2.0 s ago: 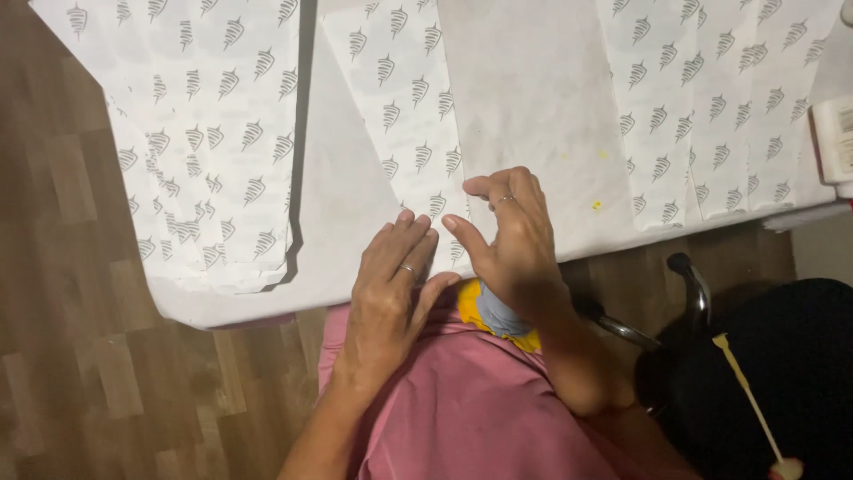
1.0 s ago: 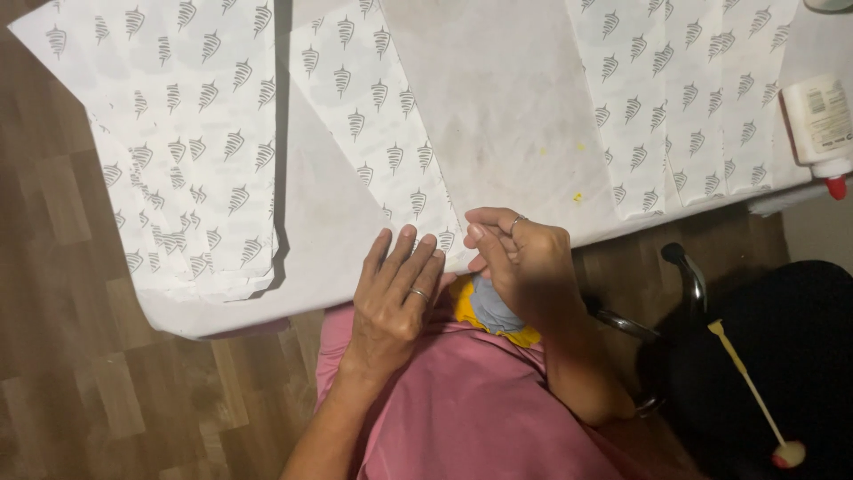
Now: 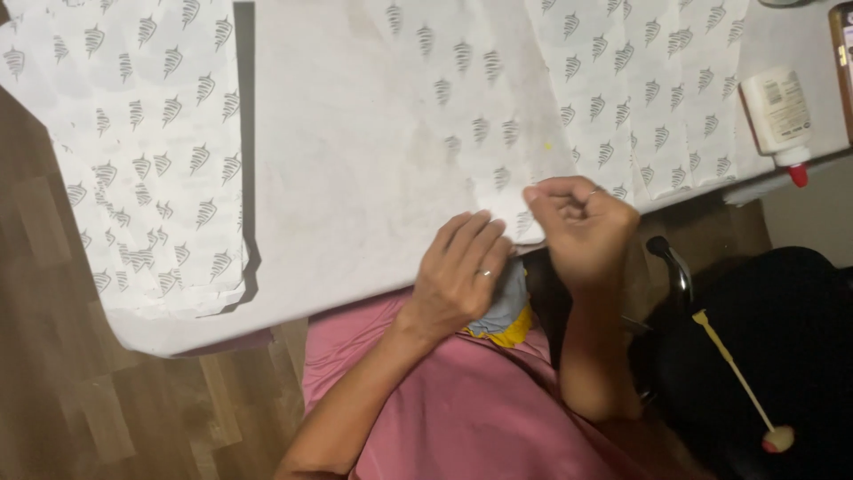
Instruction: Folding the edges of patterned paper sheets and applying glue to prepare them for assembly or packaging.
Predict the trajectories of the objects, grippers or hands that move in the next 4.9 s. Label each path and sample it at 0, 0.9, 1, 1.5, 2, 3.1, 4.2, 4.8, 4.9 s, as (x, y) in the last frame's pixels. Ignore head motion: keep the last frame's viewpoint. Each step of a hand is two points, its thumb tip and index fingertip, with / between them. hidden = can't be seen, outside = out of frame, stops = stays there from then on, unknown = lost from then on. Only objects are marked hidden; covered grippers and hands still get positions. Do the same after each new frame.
white leaf-patterned paper sheet: (473, 100) (559, 90) (560, 91) (562, 83) (576, 84) (554, 97) stops
white leaf-patterned paper sheet: (179, 133) (179, 133) (179, 133) (179, 133) (179, 133) (187, 144) (304, 110) (306, 119) (307, 121)
left hand: (515, 241)/(509, 237) (559, 226)/(556, 220) (564, 224)/(556, 220) (567, 219)/(561, 221) (549, 226)/(562, 225) (262, 197)/(171, 200) (284, 196)/(268, 184) (286, 201)/(272, 176) (288, 201)/(273, 176)
right hand: (534, 199)/(535, 195) (581, 216)/(580, 219) (582, 213)/(580, 217) (573, 211)/(574, 208) (600, 208)/(587, 209) (838, 111)/outside outside outside outside

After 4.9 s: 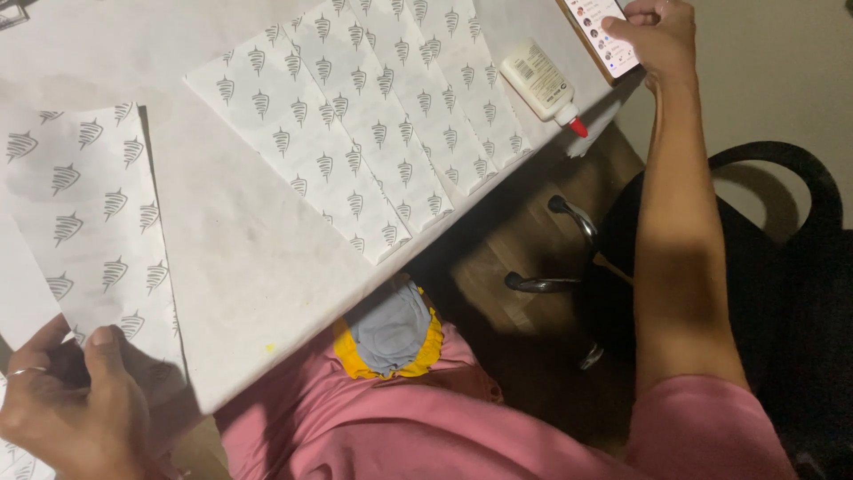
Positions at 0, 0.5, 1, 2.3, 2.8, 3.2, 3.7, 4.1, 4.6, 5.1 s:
white leaf-patterned paper sheet: (97, 243) (99, 242) (104, 243) (149, 249) (214, 204) (226, 202) (229, 195) stops
left hand: (96, 336)/(67, 318) (96, 335)/(67, 321) (91, 342)/(72, 323) (179, 328)/(111, 302) (258, 279)/(248, 261) (272, 274)/(258, 255) (278, 275)/(265, 250) stops
right hand: (604, 23)/(623, 15) (610, 35)/(628, 13) (605, 36)/(624, 14) (622, 42)/(638, 18) (621, 41)/(635, 14) (619, 25)/(636, 14) (612, 38)/(631, 17) (612, 32)/(630, 15) (624, 21)/(630, 15) (631, 20)/(631, 16)

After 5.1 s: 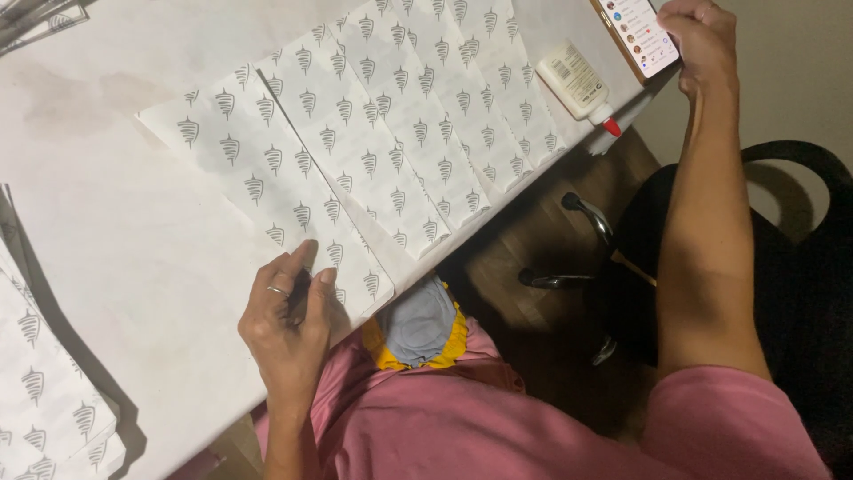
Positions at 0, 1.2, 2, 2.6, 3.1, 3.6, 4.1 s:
left hand: (324, 270)/(309, 246) (324, 270)/(307, 246) (334, 274)/(300, 246) (378, 307)/(365, 295) (366, 297)/(368, 300) (351, 308)/(359, 301) (354, 309)/(330, 279)
right hand: (660, 19)/(660, 15) (665, 16)/(672, 5) (370, 294)/(373, 281) (380, 299)/(379, 292) (376, 287)/(380, 286) (385, 275)/(380, 282) (390, 261)/(384, 252)

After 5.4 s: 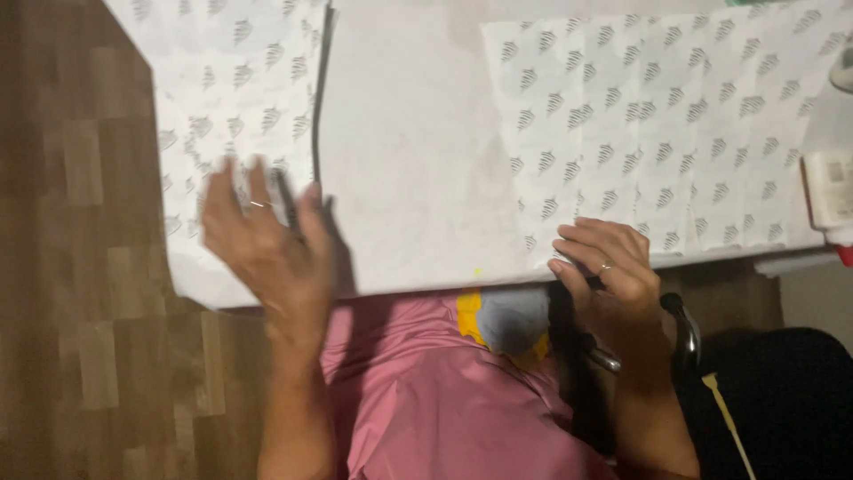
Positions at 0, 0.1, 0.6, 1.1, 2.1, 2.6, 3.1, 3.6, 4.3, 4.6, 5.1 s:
white leaf-patterned paper sheet: (260, 100) (260, 100) (264, 105) (364, 120) (475, 139) (472, 135) (477, 135) (475, 137) stops
white leaf-patterned paper sheet: hidden hidden hidden hidden (368, 128) (373, 129) (373, 129) (373, 129) (372, 132) (387, 131) (414, 127)
left hand: (323, 187)/(268, 163) (289, 178)/(221, 162) (260, 183)/(229, 175) (337, 180)/(325, 162) (356, 196)/(329, 178) (491, 275)/(487, 265) (491, 266)/(485, 267) (465, 261)/(477, 261) (403, 221)/(332, 172) (405, 221)/(344, 173) (388, 190)/(366, 168)
right hand: (551, 256)/(556, 248) (551, 253)/(556, 248) (551, 252)/(555, 245) (549, 240)/(553, 235) (519, 204)/(520, 192) (508, 273)/(504, 256) (500, 274)/(501, 262) (513, 258)/(507, 265) (430, 237)/(431, 212) (404, 213)/(415, 179) (422, 196)/(440, 163)

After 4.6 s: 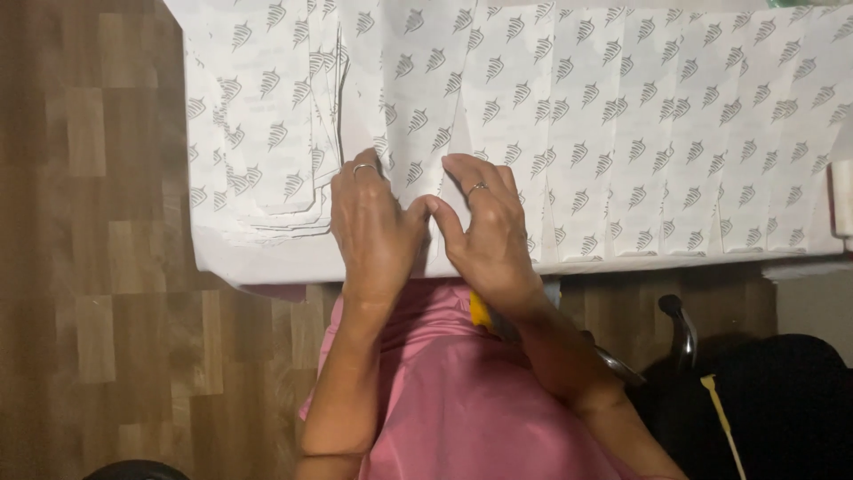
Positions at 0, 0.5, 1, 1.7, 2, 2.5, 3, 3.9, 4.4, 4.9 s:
white leaf-patterned paper sheet: (420, 113) (448, 111) (461, 124) (455, 127) stops
white leaf-patterned paper sheet: hidden (394, 91) (334, 118) (294, 105) (294, 105) (294, 105) (294, 105) (390, 121) (389, 126) (387, 133)
left hand: (429, 207)/(372, 154) (418, 173)/(397, 150) (331, 145)/(314, 122) (330, 179)/(323, 168) (448, 270)/(446, 263) (451, 255)/(443, 257) (380, 219)/(367, 212) (429, 211)/(411, 225) (399, 262)/(395, 254) (383, 263)/(381, 261)
right hand: (433, 198)/(446, 164) (451, 182)/(471, 149) (485, 187)/(491, 169) (464, 267)/(470, 265) (467, 273)/(466, 263) (460, 252)/(464, 254) (471, 249)/(461, 252) (475, 255)/(460, 252) (424, 266)/(419, 260) (394, 264)/(398, 263)

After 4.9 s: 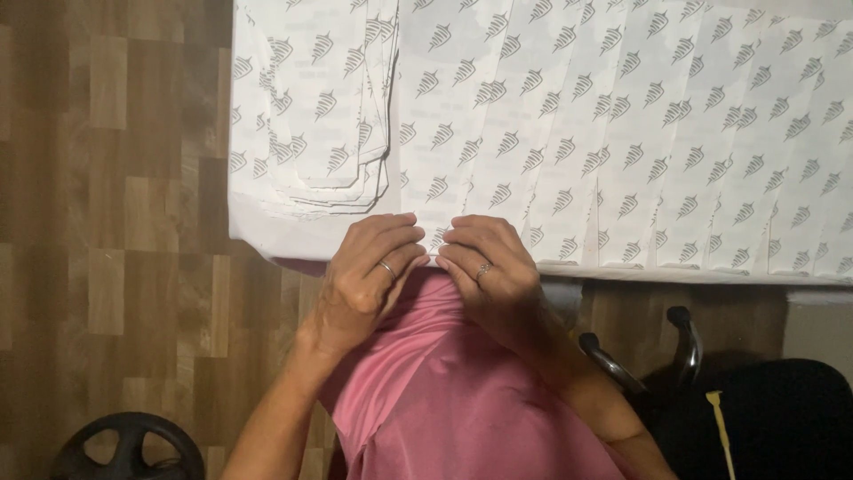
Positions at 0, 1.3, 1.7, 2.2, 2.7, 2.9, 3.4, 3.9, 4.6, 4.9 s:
left hand: (424, 251)/(422, 248) (458, 261)/(455, 252) (793, 285)/(812, 284) (790, 252)/(776, 277) (780, 264)/(765, 283) (786, 267)/(762, 286) (783, 255)/outside (793, 251)/outside (778, 255)/(843, 222) (772, 246)/(852, 233)
right hand: (435, 253)/(439, 253) (828, 238)/(836, 232) outside outside outside outside outside outside outside outside

